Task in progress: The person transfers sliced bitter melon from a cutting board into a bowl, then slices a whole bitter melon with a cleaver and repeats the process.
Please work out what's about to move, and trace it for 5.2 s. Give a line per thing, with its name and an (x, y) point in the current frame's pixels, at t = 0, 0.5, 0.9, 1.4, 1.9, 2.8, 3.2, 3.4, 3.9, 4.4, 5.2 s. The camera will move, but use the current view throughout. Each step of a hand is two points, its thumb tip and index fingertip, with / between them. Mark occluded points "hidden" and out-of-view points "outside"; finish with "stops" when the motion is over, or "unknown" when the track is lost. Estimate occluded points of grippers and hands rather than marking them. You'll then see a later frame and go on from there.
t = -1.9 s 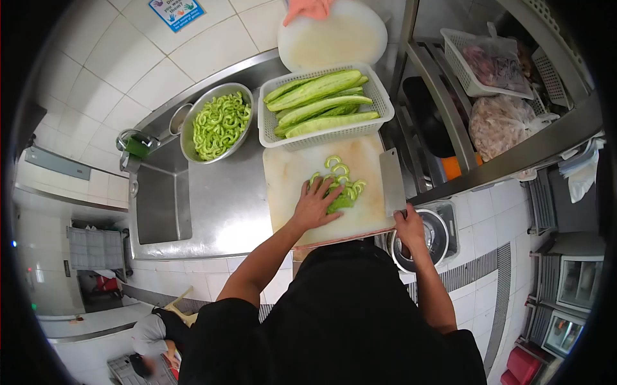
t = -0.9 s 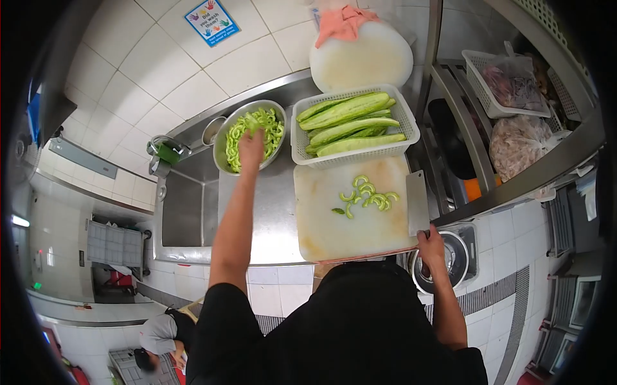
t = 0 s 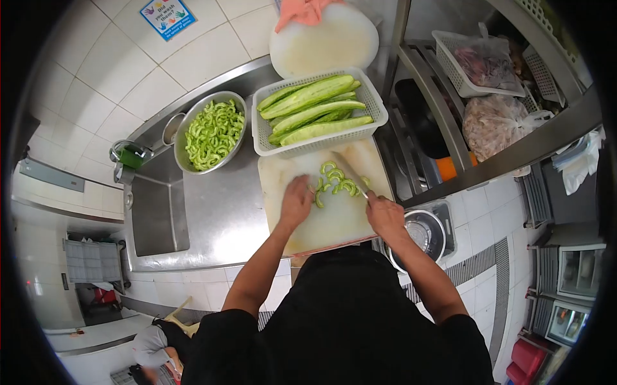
steel cleaver: (354, 177) (390, 207) (346, 214) (299, 211) (279, 192) (362, 210) (384, 217) (388, 211) (380, 197) (376, 199) (372, 201)
bunch of bitter melon slices: (339, 182) (336, 201) (321, 195) (273, 184) (204, 138) hidden hidden hidden hidden hidden hidden
long bitter melon half: (308, 95) (308, 95) (308, 95) (308, 95) (308, 95) (308, 95) (315, 94) (330, 97) (316, 211) (315, 216) (321, 225)
left hand: (312, 190)/(307, 174) (334, 208)/(332, 189) (338, 198)/(316, 180) (284, 183)/(272, 171) (213, 134)/(201, 120) (257, 93)/(255, 79) (296, 111)/(293, 92) (308, 122)/(299, 95) (300, 216)/(292, 217) (347, 211)/(349, 194) (358, 216)/(358, 201)
right hand: (368, 202)/(372, 196) (396, 225)/(396, 231) (349, 231)/(352, 233) (297, 224)/(304, 228) (293, 213)/(303, 214) (370, 233)/(374, 238) (389, 242)/(391, 246) (395, 236)/(398, 242) (390, 223)/(395, 222) (388, 226)/(391, 216) (385, 226)/(389, 218)

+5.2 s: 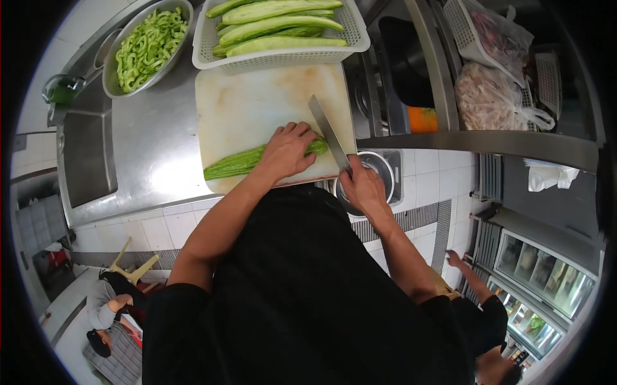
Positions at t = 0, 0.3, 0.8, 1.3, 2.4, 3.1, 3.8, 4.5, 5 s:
steel cleaver: (332, 138) (337, 149) (312, 113) (322, 138) (319, 139) (300, 115) (306, 105) (307, 112) (313, 126)
left hand: (312, 153)/(315, 135) (314, 151)/(317, 137) (314, 153)/(316, 137) (310, 153)/(311, 138) (305, 151)/(306, 136) (303, 149)/(302, 135) (297, 156)/(298, 136) (309, 154)/(310, 134) (310, 155)/(309, 136)
right hand: (344, 169)/(350, 161) (352, 183)/(357, 172) (329, 147)/(333, 141) (341, 169)/(346, 164) (339, 172)/(344, 165) (320, 151)/(325, 145) (322, 138)/(328, 132) (325, 142)/(331, 137) (332, 157)/(337, 152)

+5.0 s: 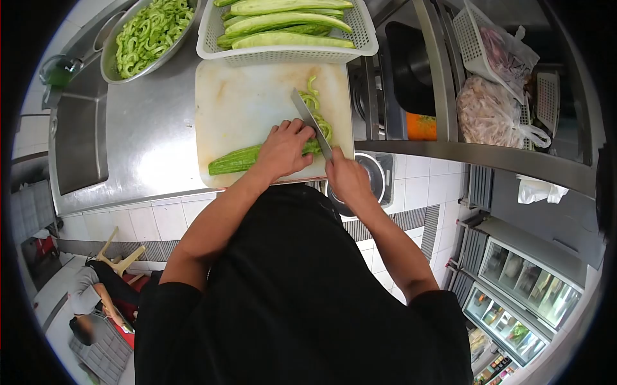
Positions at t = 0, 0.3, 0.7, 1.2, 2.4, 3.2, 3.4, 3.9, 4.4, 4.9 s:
steel cleaver: (313, 126) (321, 132) (312, 110) (307, 104) (310, 114) (313, 139) (302, 106) (294, 108) (294, 108) (321, 143)
left hand: (308, 155)/(309, 136) (308, 153)/(308, 134) (308, 154)/(307, 135) (307, 153)/(306, 135) (304, 152)/(303, 134) (300, 153)/(299, 135) (300, 154)/(299, 135) (300, 153)/(297, 136) (297, 155)/(295, 136) (302, 152)/(303, 132)
right hand: (331, 159)/(336, 153) (339, 160)/(344, 152) (329, 142)/(335, 136) (323, 138)/(329, 134) (325, 148)/(331, 140) (328, 174)/(335, 168) (315, 139)/(323, 135) (310, 142)/(318, 138) (309, 141)/(316, 137) (339, 178)/(346, 174)

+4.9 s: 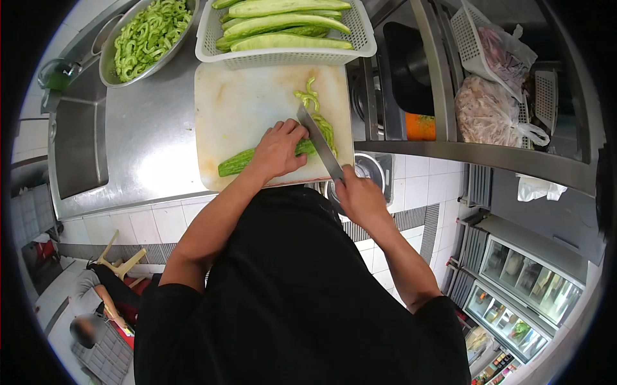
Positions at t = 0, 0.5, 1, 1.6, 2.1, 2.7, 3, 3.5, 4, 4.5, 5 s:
steel cleaver: (321, 144) (317, 143) (316, 143) (315, 146) (310, 140) (309, 143) (290, 110) (289, 106) (281, 109) (280, 107) (299, 134)
left hand: (302, 153)/(303, 134) (302, 154)/(301, 134) (300, 153)/(298, 135) (297, 154)/(296, 135) (296, 152)/(294, 136) (292, 153)/(291, 136) (293, 152)/(290, 136) (291, 153)/(289, 136) (289, 154)/(286, 139) (287, 155)/(285, 139) (293, 153)/(292, 137)
right hand: (339, 179)/(346, 175) (337, 178)/(343, 172) (332, 175)/(340, 170) (334, 179)/(341, 173) (327, 170)/(335, 166) (328, 178)/(337, 169) (310, 144)/(317, 139) (304, 140)/(312, 135) (301, 143)/(308, 141) (298, 142)/(306, 138) (318, 168)/(324, 164)

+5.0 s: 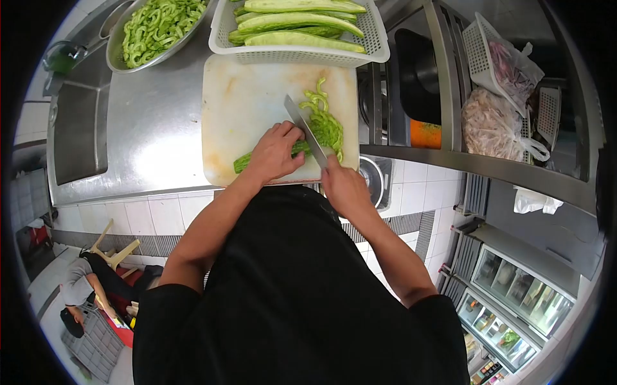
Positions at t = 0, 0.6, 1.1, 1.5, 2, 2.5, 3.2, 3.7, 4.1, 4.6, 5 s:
steel cleaver: (308, 134) (292, 114) (316, 146) (307, 126) (300, 115) (289, 107) (304, 143) (300, 143) (291, 117) (280, 117) (270, 108)
left hand: (300, 152)/(300, 136) (301, 151)/(298, 138) (299, 151)/(300, 136) (298, 152)/(297, 136) (294, 153)/(293, 137) (295, 153)/(293, 140) (289, 154)/(289, 140) (289, 153)/(288, 141) (286, 154)/(285, 142) stops
right hand: (324, 169)/(331, 165) (311, 149)/(318, 147) (336, 181)/(343, 176) (327, 158)/(333, 153) (321, 150)/(327, 145) (308, 142)/(315, 138) (324, 176)/(330, 170) (319, 172)/(326, 167) (312, 151)/(318, 147) (305, 149)/(311, 146) (291, 144)/(299, 139)

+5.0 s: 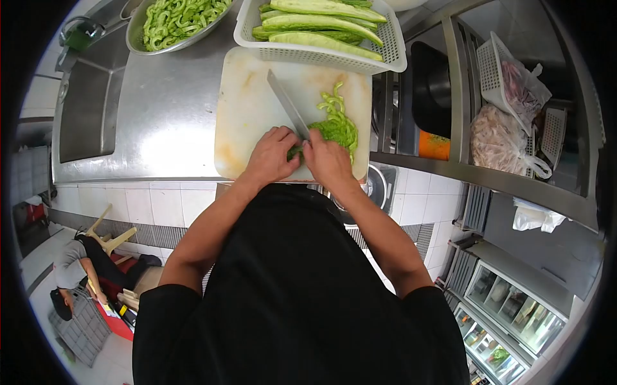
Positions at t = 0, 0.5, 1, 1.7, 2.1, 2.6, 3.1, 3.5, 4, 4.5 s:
steel cleaver: (288, 106) (285, 109) (283, 107) (293, 140) (293, 134) (290, 140) (288, 142) (282, 131) (280, 142) (275, 147)
long bitter melon half: (281, 154) (279, 155) (279, 156) (277, 158) (276, 159) (276, 158) (273, 160) stops
left hand: (296, 152)/(296, 142) (294, 154)/(293, 143) (293, 154)/(291, 144) (288, 155)/(286, 146) (285, 156)/(283, 146) (284, 158)/(283, 148) (281, 158)/(280, 149) (281, 159)/(279, 149) (277, 160)/(276, 152) (274, 163)/(273, 154)
right hand: (306, 143)/(313, 139) (303, 147)/(310, 143) (302, 144)/(309, 139) (313, 172)/(319, 163) (312, 167)/(318, 162) (311, 171)/(318, 167) (309, 171)/(315, 166) (306, 165)/(312, 160) (304, 171)/(311, 167) (300, 175)/(308, 169)

